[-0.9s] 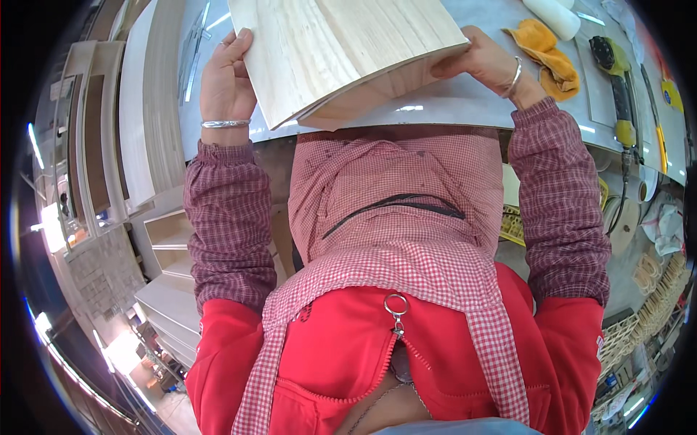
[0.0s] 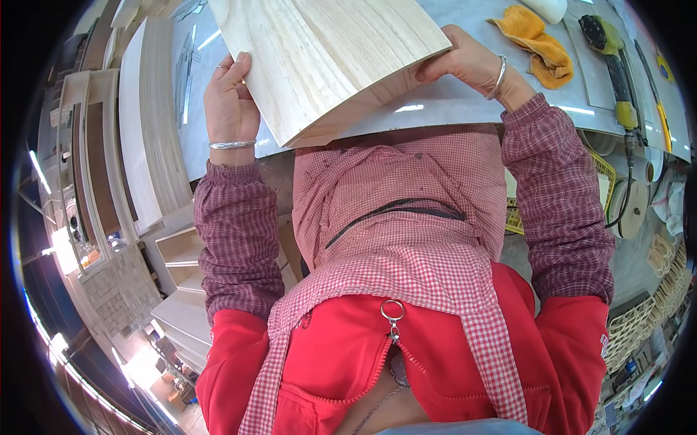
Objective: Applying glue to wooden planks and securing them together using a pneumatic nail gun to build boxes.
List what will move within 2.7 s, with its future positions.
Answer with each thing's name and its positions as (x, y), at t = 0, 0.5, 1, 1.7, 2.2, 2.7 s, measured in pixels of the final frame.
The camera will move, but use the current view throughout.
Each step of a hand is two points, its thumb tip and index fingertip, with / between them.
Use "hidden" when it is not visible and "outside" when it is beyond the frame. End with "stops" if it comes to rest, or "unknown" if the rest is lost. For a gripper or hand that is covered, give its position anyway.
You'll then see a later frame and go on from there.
light wooden panel: (325, 52) (323, 58) (320, 49) (319, 38) stops
left hand: (244, 57)/(241, 54) (265, 115)/(249, 89) (304, 136)/(280, 109) (294, 133)/(276, 109) stops
right hand: (420, 78)/(404, 58) (444, 59)/(431, 26) (441, 53)/(427, 28) (447, 51)/(443, 38) (445, 51)/(442, 40) (448, 56)/(448, 41)

